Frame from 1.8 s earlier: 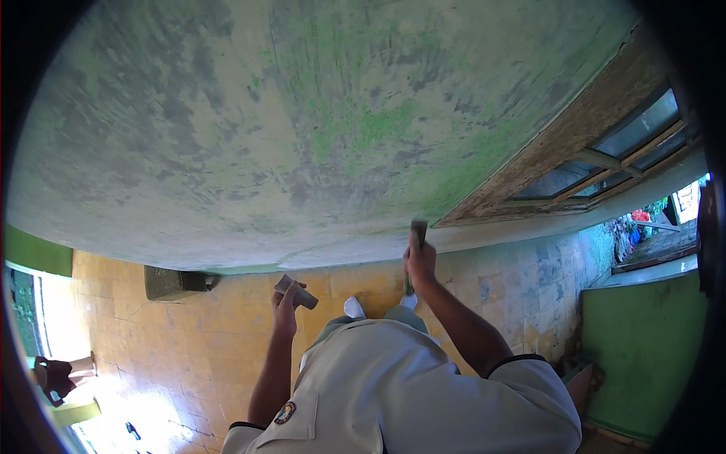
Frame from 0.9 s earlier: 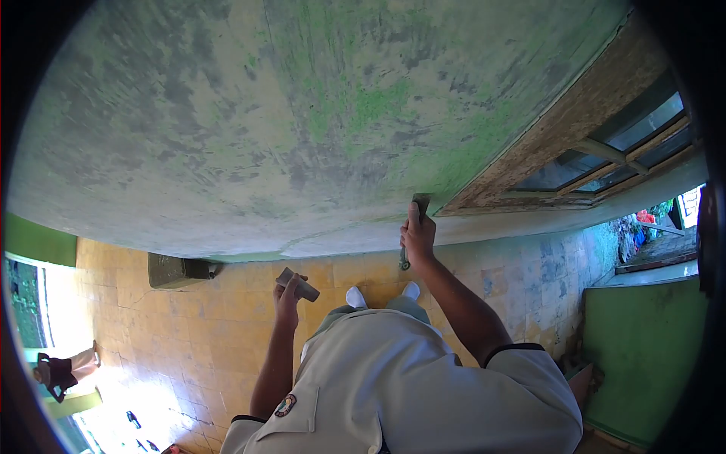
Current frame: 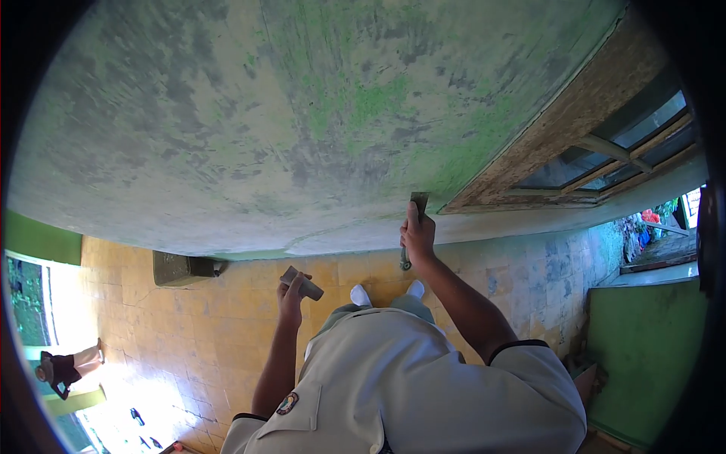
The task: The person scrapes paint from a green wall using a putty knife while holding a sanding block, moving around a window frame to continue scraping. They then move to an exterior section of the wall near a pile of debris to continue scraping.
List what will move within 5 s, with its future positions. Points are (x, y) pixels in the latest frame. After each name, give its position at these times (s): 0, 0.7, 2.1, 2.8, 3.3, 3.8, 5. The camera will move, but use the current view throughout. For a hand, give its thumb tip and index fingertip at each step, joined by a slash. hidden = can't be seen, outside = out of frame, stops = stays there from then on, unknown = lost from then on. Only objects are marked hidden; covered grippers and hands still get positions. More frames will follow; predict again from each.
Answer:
putty knife with green-black handle: (414, 229) (402, 273) (414, 295) (367, 246) (348, 241) (340, 223) (412, 271)
rolled gray sandpaper: (302, 284) (340, 293) (476, 330) (486, 298) (460, 278) (435, 269) (384, 240)
left hand: (299, 275)/(305, 275) (335, 262)/(347, 281) (426, 297)/(425, 295) (359, 220)/(375, 238) (345, 209)/(358, 240) (347, 198)/(353, 237) (394, 250)/(398, 236)
right hand: (411, 203)/(407, 227) (400, 255)/(397, 273) (488, 322)/(483, 317) (499, 290)/(495, 288) (473, 268)/(469, 269) (449, 258)/(445, 259) (419, 297)/(422, 277)

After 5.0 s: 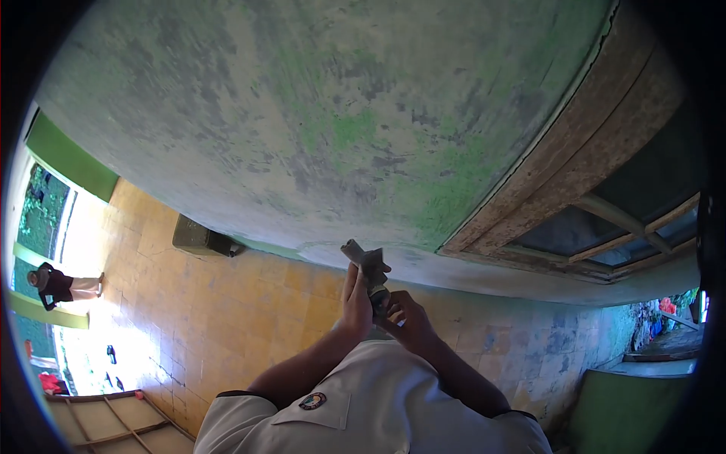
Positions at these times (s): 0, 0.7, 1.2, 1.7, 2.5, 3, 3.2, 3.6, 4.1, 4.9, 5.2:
putty knife with green-black handle: (378, 293) (449, 255) (421, 187) (405, 168) (386, 165) (389, 199) (383, 182) (363, 208) (375, 322) (510, 442) (532, 424)
rolled gray sandpaper: (358, 257) (290, 220) (221, 158) (219, 159) (217, 159) (219, 158) (221, 159) (222, 159) (270, 204) (475, 407) (521, 413)
left hand: (364, 269)/(374, 258) (282, 231)/(301, 221) (217, 173)/(230, 167) (212, 167)/(226, 161) (210, 166)/(226, 155) (212, 165)/(226, 162) (213, 166)/(225, 163) (215, 167)/(226, 166) (268, 214)/(274, 204) (473, 417)/(479, 404) (521, 425)/(524, 414)
right hand: (378, 319)/(387, 302) (489, 259)/(496, 234) (478, 381)/(458, 248) (440, 199)/(428, 202) (429, 220)/(414, 215) (419, 276)/(403, 248) (404, 232)/(393, 225) (340, 224)/(357, 214) (374, 308)/(385, 309) (491, 452)/(499, 441) (516, 426)/(519, 424)

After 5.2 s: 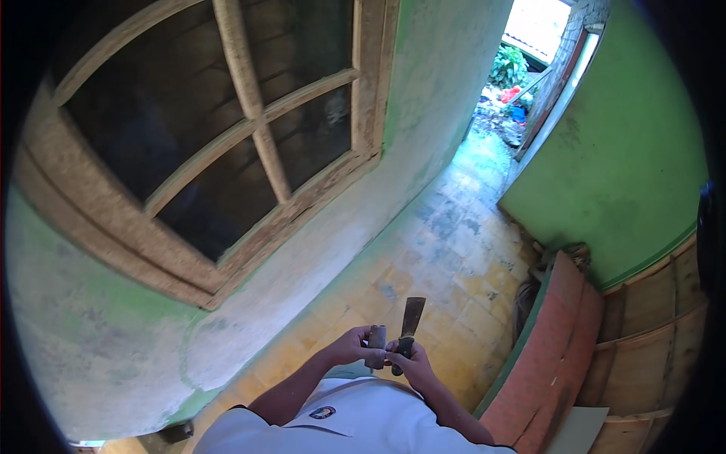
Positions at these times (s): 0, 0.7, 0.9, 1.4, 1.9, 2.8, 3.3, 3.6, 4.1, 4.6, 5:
putty knife with green-black handle: (406, 337) (497, 258) (516, 225) (527, 197) (518, 152) (462, 110) (477, 75) (486, 52) (484, 15) outside outside
rolled gray sandpaper: (375, 345) (481, 261) (500, 234) (516, 206) (509, 160) hidden hidden hidden (423, 131) (419, 143) (415, 146)
left hand: (385, 354)/(385, 340) (478, 268)/(479, 263) (495, 235)/(496, 235) (515, 210)/(512, 208) (506, 157)/(507, 160) (479, 129)/(476, 129) (469, 135)/(464, 135) (454, 121)/(452, 121) (418, 128)/(416, 127) (410, 137)/(413, 140) (404, 141)/(409, 143)
right hand: (388, 358)/(391, 352) (481, 264)/(482, 264) (505, 235)/(505, 233) (521, 207)/(522, 205) (514, 162)/(512, 160) (484, 129)/(484, 128) (484, 104)/(476, 99) (489, 42)/(482, 40) (504, 14)/(495, 12) (508, 3)/outside (499, 0)/outside

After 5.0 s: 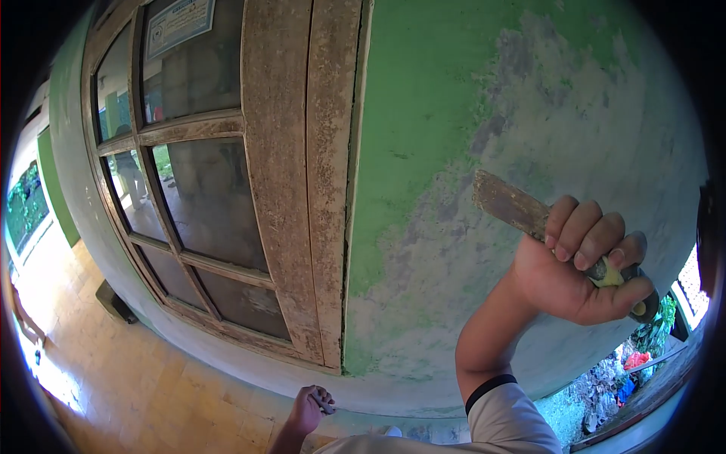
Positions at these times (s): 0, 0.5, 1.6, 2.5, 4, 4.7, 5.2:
putty knife with green-black handle: (564, 238) (511, 230) (521, 256) (527, 258) hidden (461, 176) (551, 226)
right hand: (648, 295)/(616, 266) (586, 267)/(551, 251) (585, 290)/(573, 291) (585, 272)/(576, 278) (619, 265)/(595, 280) (587, 195)/(562, 219) (601, 226)/(578, 241)

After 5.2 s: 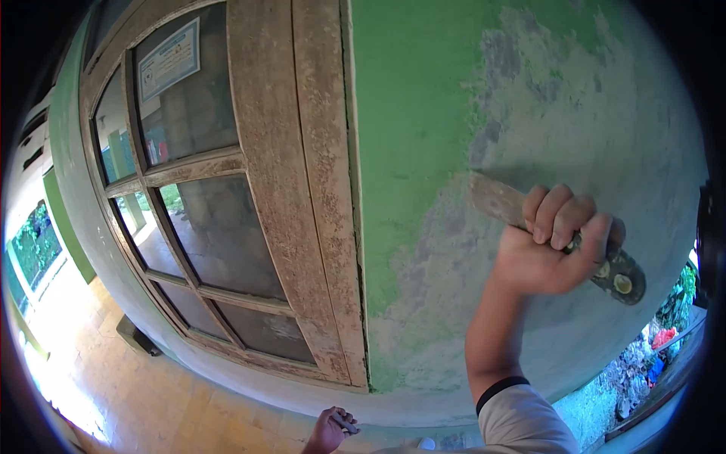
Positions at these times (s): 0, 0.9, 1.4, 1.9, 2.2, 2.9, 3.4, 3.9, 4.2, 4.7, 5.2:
putty knife with green-black handle: (556, 230) (572, 233) (574, 232) (583, 233) (494, 372) hidden outside (626, 415) (641, 374) (638, 357) (647, 338)
rolled gray sandpaper: (345, 423) (348, 428) (354, 434) (364, 451) outside outside (567, 447) (629, 362) (648, 323) (650, 302) (651, 302)
left hand: (333, 410)/(342, 415) (337, 416)/(347, 421) (344, 421)/(353, 427) (354, 436)/(363, 444) (384, 437)/(390, 450) outside (573, 435)/(569, 444) (630, 349)/(628, 363) (650, 318)/(643, 328) (649, 297)/(647, 309) (649, 297)/(646, 310)
right hand: (607, 222)/(585, 242) (614, 209)/(595, 229) (600, 203)/(596, 219) (587, 186)/(589, 203) (486, 391)/(479, 364) unknown

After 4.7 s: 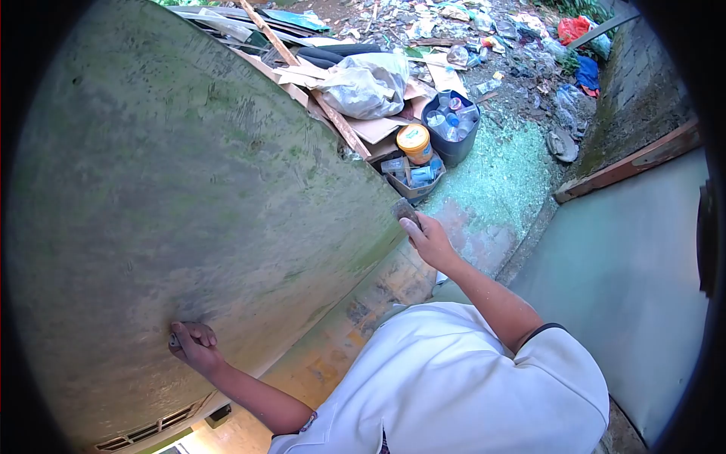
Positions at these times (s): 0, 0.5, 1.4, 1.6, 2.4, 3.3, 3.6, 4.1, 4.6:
putty knife with green-black handle: (415, 228) (397, 199) (402, 209) (393, 218) (391, 198) (396, 215) (416, 234) (404, 229) (423, 242)
right hand: (404, 220)/(409, 230) (379, 190)/(389, 204) (386, 199)/(394, 214) (382, 214)/(390, 225) (381, 192)/(387, 207) (386, 210)/(393, 220) (404, 227)/(411, 237) (392, 219)/(399, 229) (415, 239)/(423, 251)

